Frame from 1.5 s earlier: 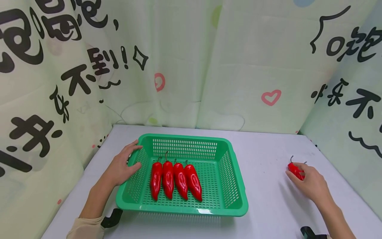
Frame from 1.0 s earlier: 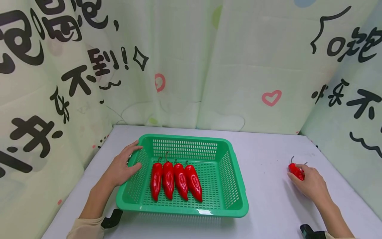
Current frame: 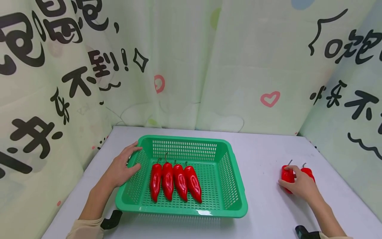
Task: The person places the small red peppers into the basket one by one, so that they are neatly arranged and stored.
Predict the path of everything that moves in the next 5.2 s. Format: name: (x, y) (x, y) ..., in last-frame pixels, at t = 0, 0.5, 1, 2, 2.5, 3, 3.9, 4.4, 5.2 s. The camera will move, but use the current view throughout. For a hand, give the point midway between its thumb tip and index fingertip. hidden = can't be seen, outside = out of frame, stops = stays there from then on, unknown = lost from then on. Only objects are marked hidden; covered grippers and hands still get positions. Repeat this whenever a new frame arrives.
small red pepper: (288, 178) (287, 178) (282, 174) (265, 167) (255, 165) (242, 166) (220, 173) (213, 179) (208, 180)
right hand: (287, 175) (286, 175) (281, 171) (265, 167) (254, 165) (242, 166) (221, 175) (215, 183) (211, 184)

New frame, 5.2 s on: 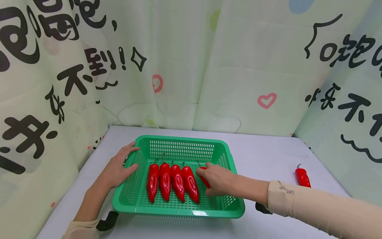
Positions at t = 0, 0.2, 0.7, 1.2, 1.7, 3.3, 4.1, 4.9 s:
right hand: (209, 185) (207, 184) (205, 184) (203, 179) (205, 176) (227, 160) (246, 156) (260, 162)

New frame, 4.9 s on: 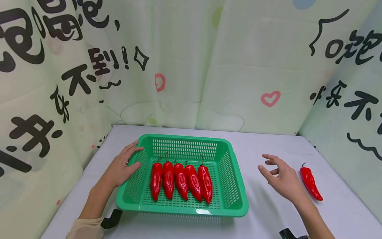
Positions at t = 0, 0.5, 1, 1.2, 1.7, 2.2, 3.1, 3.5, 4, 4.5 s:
right hand: (263, 161) (270, 164) (282, 166) (285, 165) (292, 167) (298, 168) (305, 172) (304, 174) stops

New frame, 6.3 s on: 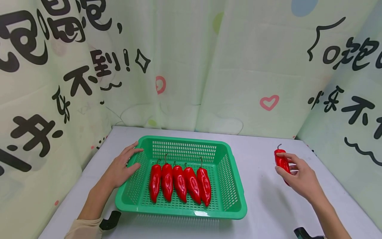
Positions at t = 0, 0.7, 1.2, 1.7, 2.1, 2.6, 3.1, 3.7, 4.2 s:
small red pepper: (283, 165) (272, 165) (258, 167) (245, 171) (235, 174) (229, 173) (216, 189) stops
right hand: (281, 163) (269, 162) (255, 165) (241, 171) (231, 176) (225, 174) (221, 170) (224, 167) unknown

